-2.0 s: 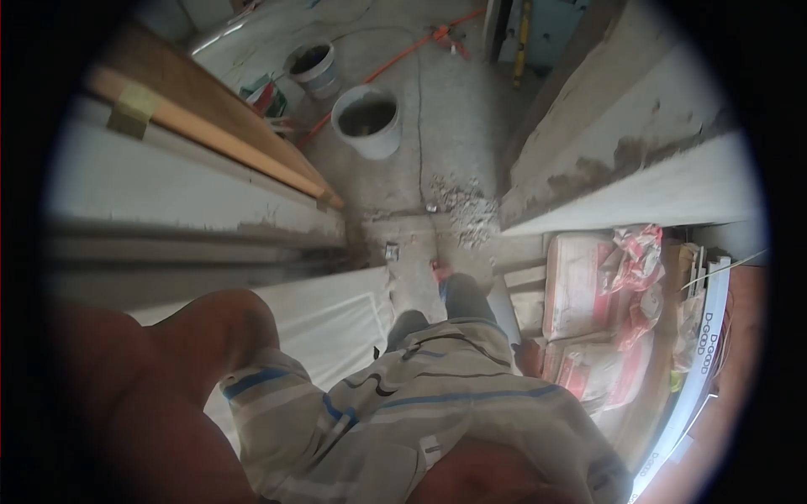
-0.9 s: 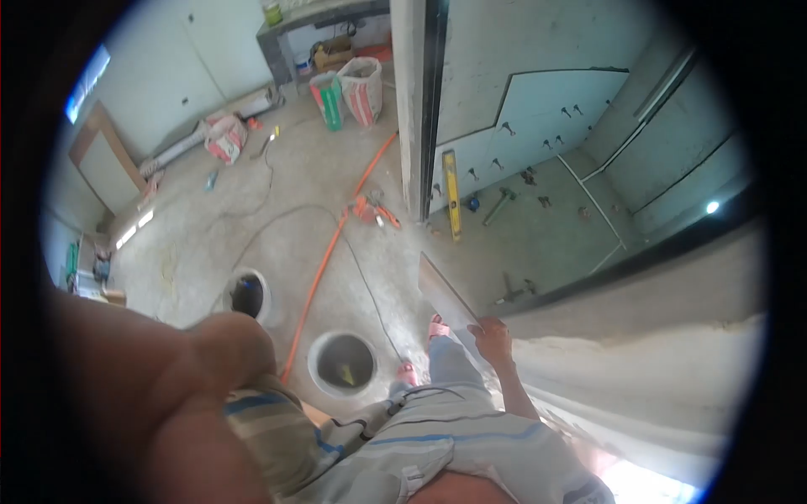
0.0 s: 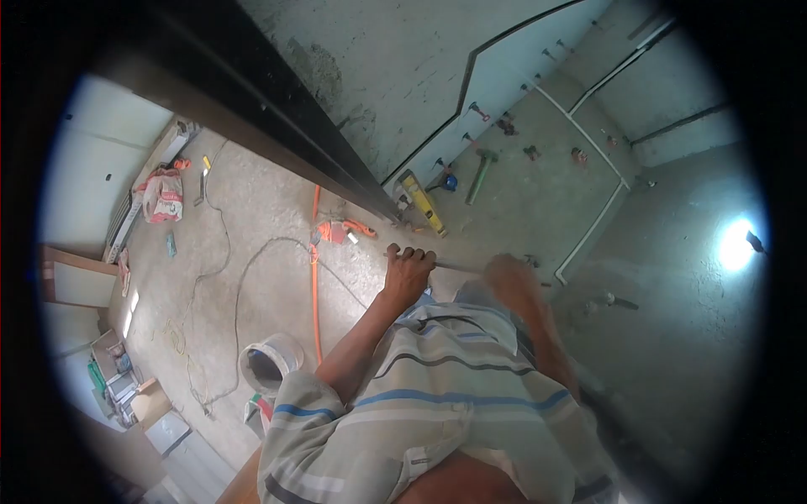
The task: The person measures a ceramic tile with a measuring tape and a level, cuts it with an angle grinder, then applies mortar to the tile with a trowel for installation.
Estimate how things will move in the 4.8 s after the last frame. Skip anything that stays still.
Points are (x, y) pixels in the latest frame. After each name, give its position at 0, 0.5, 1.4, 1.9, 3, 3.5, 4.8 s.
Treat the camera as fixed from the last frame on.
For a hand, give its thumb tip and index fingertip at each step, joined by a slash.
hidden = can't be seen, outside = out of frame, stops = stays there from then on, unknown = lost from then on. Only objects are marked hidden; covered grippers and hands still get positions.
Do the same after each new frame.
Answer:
square ceramic tile: (456, 267) (477, 168) (440, 109) (432, 110) (428, 121) (427, 119) (439, 120)
left hand: (428, 268)/(428, 260) (448, 210)/(451, 199) (416, 135)/(404, 125) (413, 128)/(399, 117) (403, 136)/(391, 126) (401, 134)/(392, 127) (392, 138)/(393, 131)
right hand: (487, 279)/(493, 277) (512, 167)/(507, 166) (456, 91)/(446, 84) (453, 89)/(444, 82) (441, 99)/(430, 92) (441, 97)/(433, 91) (457, 91)/(444, 79)

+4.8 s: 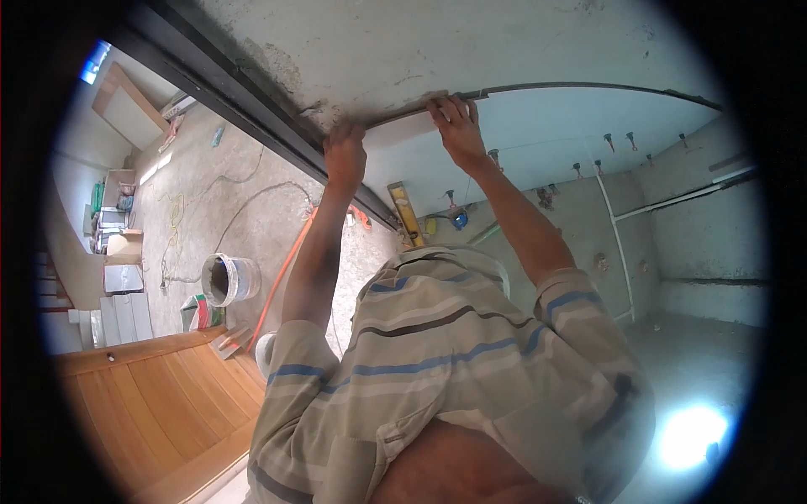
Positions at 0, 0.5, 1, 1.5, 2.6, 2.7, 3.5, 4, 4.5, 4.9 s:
square ceramic tile: (410, 141) (424, 141) (423, 140) (421, 136) (415, 135) (414, 142) (412, 141) (416, 137) (430, 128) (426, 125)
right hand: (444, 121)/(432, 104) (487, 110)/(501, 100) (489, 98)/(494, 99) (477, 97)/(479, 92) (467, 117)/(469, 105) (465, 126)/(464, 117) (462, 117)/(460, 107) (464, 108)/(468, 93) (491, 99)/(495, 87) (491, 99)/(489, 89)

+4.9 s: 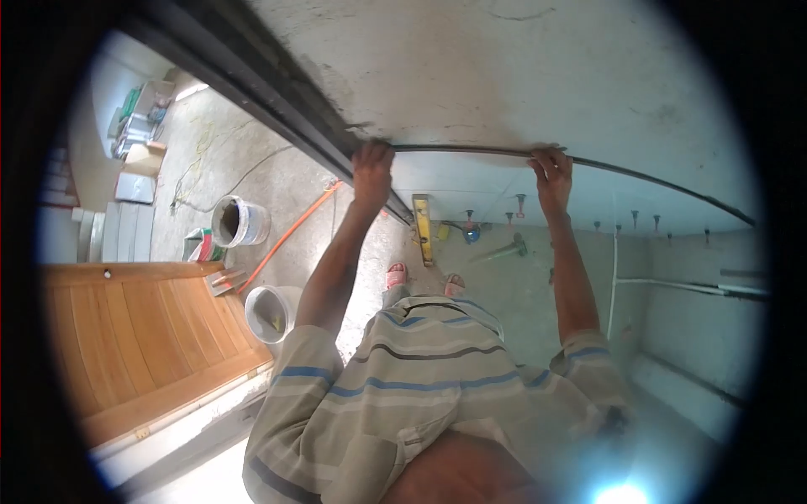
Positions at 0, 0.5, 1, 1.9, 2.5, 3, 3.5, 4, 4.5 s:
square ceramic tile: (464, 171) (463, 177) (460, 192) (329, 279) (276, 311) (292, 308) (265, 312) stops
blue-handled trowel: hidden hidden hidden (236, 211) (236, 211) (236, 211) (236, 211) (248, 202) (241, 229)
left hand: (386, 166)/(392, 154) (410, 206)/(411, 179) (413, 179)/(415, 169) (281, 303)/(280, 298) (261, 324)/(250, 321) (281, 315)/(271, 313) (233, 268)/(234, 268) (241, 208)/(246, 207) (238, 228)/(241, 229)
right hand: (533, 164)/(535, 155) (532, 163)/(530, 154) (499, 183)/(526, 166) (284, 291)/(288, 296) (252, 314)/(255, 316) (275, 301)/(280, 300) (231, 201)/(239, 202) (213, 205)/(219, 206) (211, 217)/(215, 219)

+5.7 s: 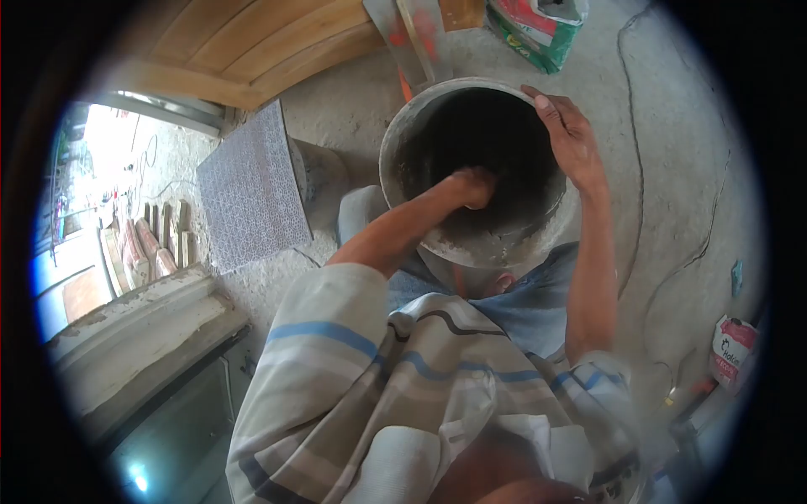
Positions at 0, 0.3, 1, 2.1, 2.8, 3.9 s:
white bucket of mortar: (479, 174) (474, 176) (465, 176) (459, 178) (457, 183) (462, 190)
blue-handled trowel: (492, 179) (489, 165) (482, 135) hidden hidden (496, 198)
left hand: (486, 195)/(489, 186) (485, 154)/(489, 141) (472, 158)/(472, 146) (497, 156)/(499, 149) (461, 182)/(458, 162) (493, 212)/(498, 204)
right hand: (542, 98)/(532, 90) (530, 100)/(521, 90) (508, 96)/(503, 84) (491, 97)/(485, 86) (493, 109)/(489, 94) (509, 132)/(506, 115)

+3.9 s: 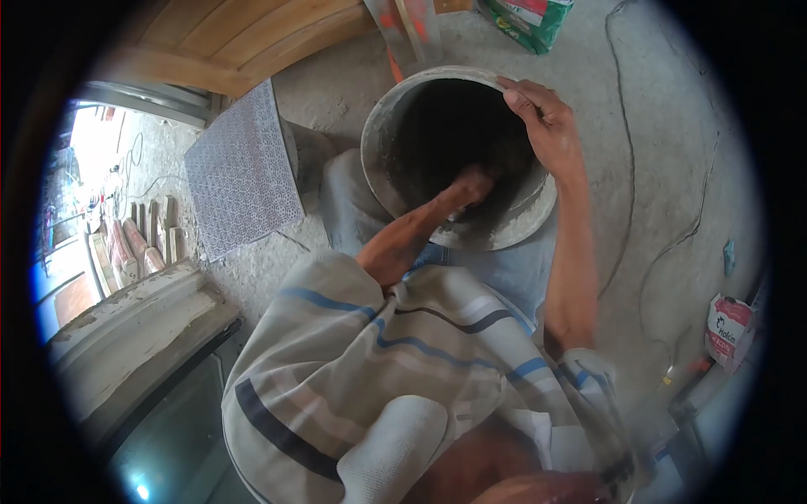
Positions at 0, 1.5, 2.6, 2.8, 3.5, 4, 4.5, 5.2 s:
white bucket of mortar: (459, 159) (452, 123) (462, 150) (459, 152) (463, 148) (453, 151) (444, 155) (441, 156)
blue-handled trowel: (489, 174) (214, 210) hidden hidden hidden (490, 115) (454, 119) (416, 126)
left hand: (488, 188)/(491, 180) (226, 222)/(216, 223) (468, 175)/(466, 171) (471, 139)/(471, 127) (462, 164)/(469, 153) (505, 161)/(500, 157) (492, 140)/(490, 139) (454, 139)/(465, 132)
right hand: (509, 95)/(504, 80) (487, 32)/(490, 29) (520, 81)/(511, 65) (520, 88)/(511, 72) (505, 96)/(505, 71) (492, 91)/(491, 67) (467, 102)/(468, 67) (456, 108)/(459, 69)

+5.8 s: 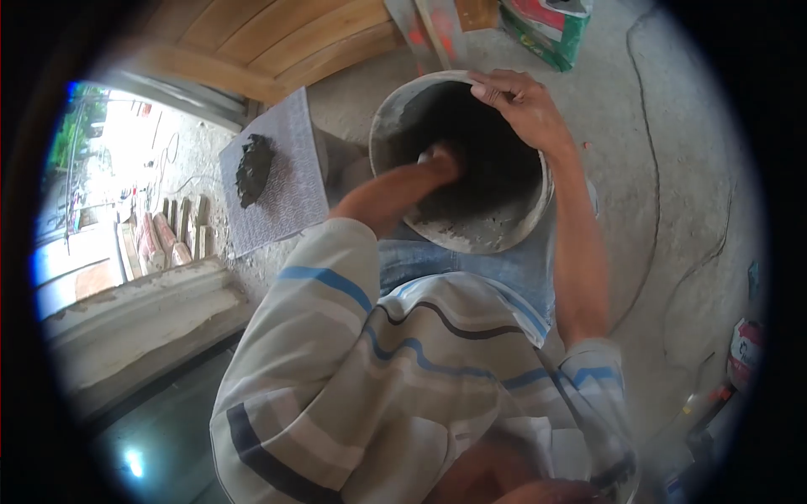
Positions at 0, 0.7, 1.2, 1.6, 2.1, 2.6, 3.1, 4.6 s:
white bucket of mortar: (460, 163) (466, 164) (519, 126) (556, 140) (550, 136) stops
blue-handled trowel: (429, 156) (477, 198) (469, 140) (229, 190) (184, 219) (211, 195) (192, 184) (195, 225)
left hand: (452, 165)/(452, 162) (502, 179)/(494, 193) (451, 144)/(468, 159) (242, 205)/(236, 203) (187, 241)/(186, 245) (207, 205)/(206, 210) (189, 196)/(187, 201) (193, 229)/(197, 246)
right hand: (476, 87)/(475, 78) (494, 102)/(496, 84) (579, 68)/(576, 60) (620, 127)/(629, 115) (436, 269)/(457, 225) (296, 189)/(291, 140) (308, 240)/(322, 201) (360, 288)/(365, 245)

